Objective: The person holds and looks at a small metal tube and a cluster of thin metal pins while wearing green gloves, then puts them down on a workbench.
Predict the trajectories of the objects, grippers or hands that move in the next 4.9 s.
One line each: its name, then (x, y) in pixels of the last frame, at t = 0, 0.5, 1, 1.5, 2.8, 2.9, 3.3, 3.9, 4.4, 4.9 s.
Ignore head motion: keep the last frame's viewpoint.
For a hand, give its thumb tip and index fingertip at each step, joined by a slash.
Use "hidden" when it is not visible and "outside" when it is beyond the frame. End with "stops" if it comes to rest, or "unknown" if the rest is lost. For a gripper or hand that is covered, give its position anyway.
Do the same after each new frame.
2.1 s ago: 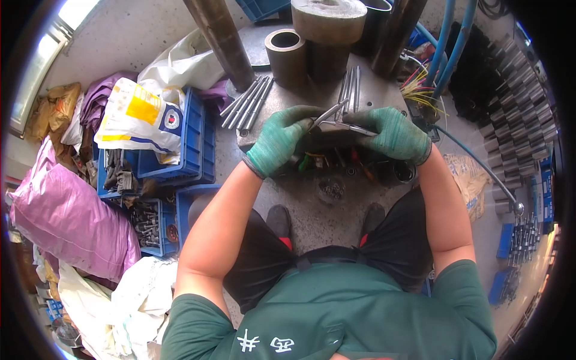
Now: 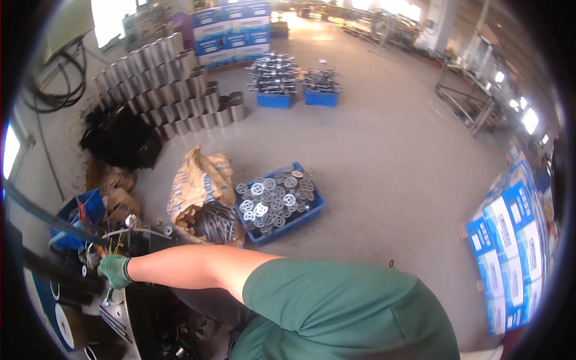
left hand: outside/(113, 356) (183, 274)/(173, 263) (205, 266)/(198, 259) (155, 285)/(151, 283) outside outside outside outside outside outside
right hand: (112, 283)/(105, 277) (135, 254)/(132, 253) (140, 250)/(138, 249) (135, 262)/(133, 261) (170, 246)/(171, 244) (171, 241)/(172, 240) (173, 228)/(173, 227) (254, 237)/(251, 236) (226, 239)/(222, 237) (231, 238)/(232, 237)

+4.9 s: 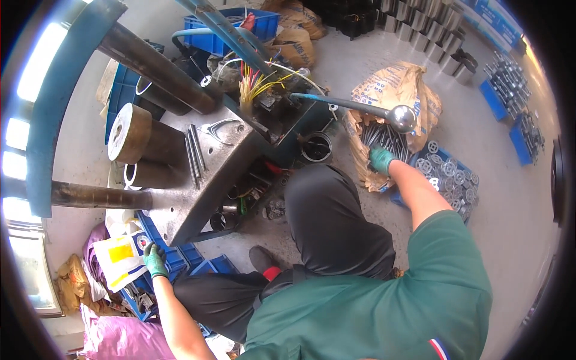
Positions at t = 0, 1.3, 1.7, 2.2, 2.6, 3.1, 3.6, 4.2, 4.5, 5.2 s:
bunch of plain steel rods: hidden hidden (367, 135) (261, 164) (185, 123) (189, 131) (196, 144) (164, 189) stops
left hand: (153, 245)/(151, 241) (151, 240)/(152, 233) (135, 219)/(134, 213) (173, 183)/(170, 177) (206, 175)/(202, 160) (209, 174)/(200, 157) (207, 171)/(198, 155) (190, 181)/(183, 172) stops
right hand: (373, 164)/(374, 164) (372, 171)/(369, 169) (382, 144)/(377, 138) (307, 142)/(298, 133) (206, 135)/(204, 117) (208, 130)/(213, 117) (212, 128)/(216, 111) (262, 188)/(255, 190) (289, 204)/(289, 202) (283, 205)/(278, 204)

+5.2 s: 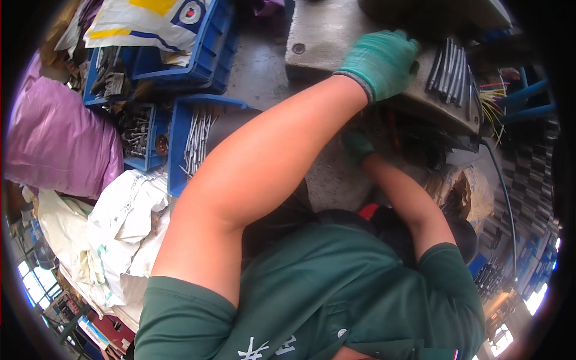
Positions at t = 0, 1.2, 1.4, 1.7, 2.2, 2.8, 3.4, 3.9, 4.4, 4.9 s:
handful of small snap rings: hidden hidden hidden hidden hidden hidden (418, 60) (407, 53) stops
left hand: (414, 67)/(407, 51) (413, 76)/(411, 58) (413, 73)/(410, 60) (410, 69)/(410, 55) (413, 68)/(408, 46) (420, 67)/(416, 46) (393, 19)/(388, 7) (375, 28)/(377, 15) (407, 44)/(414, 28) (423, 58)/(429, 52)
right hand: (347, 137)/(343, 131) (366, 135)/(364, 125) (369, 131)/(367, 121) (372, 134)/(371, 122) (376, 136)/(377, 123) (378, 140)/(375, 128) (417, 63)/(407, 48) (431, 53)/(422, 36) (465, 52)/(441, 40) (447, 44)/(428, 41)

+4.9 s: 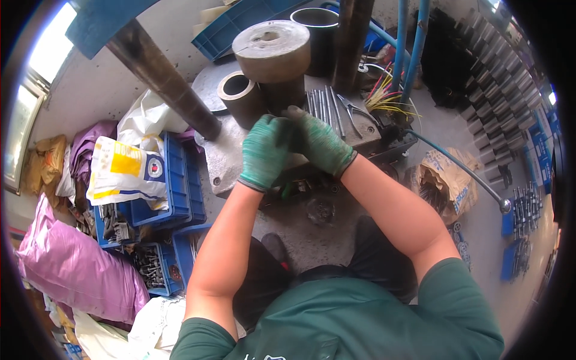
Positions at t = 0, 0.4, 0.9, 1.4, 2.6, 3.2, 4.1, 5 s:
metal snap-ring pliers: (351, 112) (351, 104) (356, 97) (374, 99) (341, 111) (344, 106) (310, 153) (323, 136)
thin steel rod: hidden (309, 122) (311, 111) (307, 106) (248, 132) (272, 171) (267, 140) (280, 140)
left hand: (287, 132)/(288, 124) (264, 136)/(261, 127) (319, 124)/(309, 108) (305, 118)/(302, 106) (248, 143)/(243, 138) (265, 178)/(264, 167) (280, 154)/(281, 148) (274, 153)/(275, 143)
right hand: (293, 108)/(283, 117) (349, 101)/(352, 91) (354, 90)/(353, 89) (389, 83)/(365, 82) (348, 105)/(334, 108) (350, 106)/(336, 109) (334, 160)/(312, 142) (336, 151)/(325, 127)

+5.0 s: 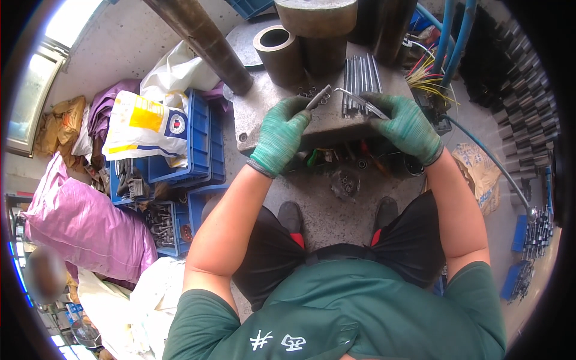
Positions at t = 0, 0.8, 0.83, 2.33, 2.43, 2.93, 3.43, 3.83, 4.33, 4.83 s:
metal snap-ring pliers: (362, 102) (358, 120) (357, 124) (310, 136) (308, 142) (354, 101) (343, 101) (336, 108) (330, 111) (350, 90)
thin steel rod: (315, 102) (337, 107) (338, 108) (262, 79) (256, 90) (295, 89) (293, 85) (269, 84) (271, 85) (298, 84)
left hand: (308, 114)/(309, 103) (315, 126)/(328, 103) (315, 125)/(329, 102) (271, 98)/(278, 74) (264, 94)/(274, 77) (312, 110)/(311, 99) (312, 105)/(313, 102) (288, 96)/(289, 98) (294, 100)/(292, 100) (294, 101)/(299, 91)
right hand: (374, 120)/(364, 94) (373, 141)/(356, 117) (372, 143)/(355, 120) (315, 142)/(322, 124) (319, 142)/(322, 129) (331, 111)/(328, 96) (332, 117)/(329, 92) (359, 124)/(337, 92) (352, 128)/(331, 96) (363, 110)/(352, 84)

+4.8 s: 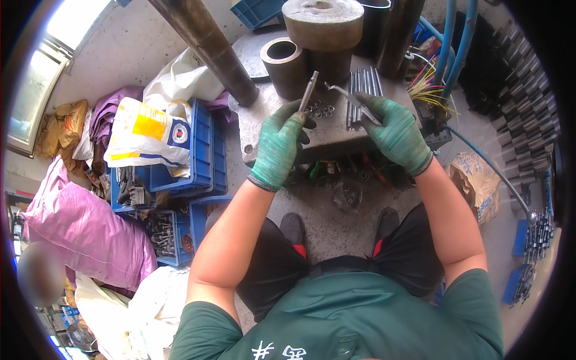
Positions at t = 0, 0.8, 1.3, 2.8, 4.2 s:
metal snap-ring pliers: (356, 103) (358, 133) (356, 135) (385, 98) (383, 99)
thin steel rod: (306, 97) (336, 121) (325, 129) (252, 115) (252, 115)
thin steel rod: hidden hidden (351, 96) (353, 106) (297, 93)
left hand: (301, 114)/(305, 103) (319, 127)/(327, 120) (317, 121)/(329, 124) (323, 119)/(327, 111) (302, 105)/(298, 96)
right hand: (367, 122)/(357, 97) (374, 148)/(358, 125) (371, 150)/(354, 121) (371, 118)/(369, 95) (370, 116)/(365, 102)

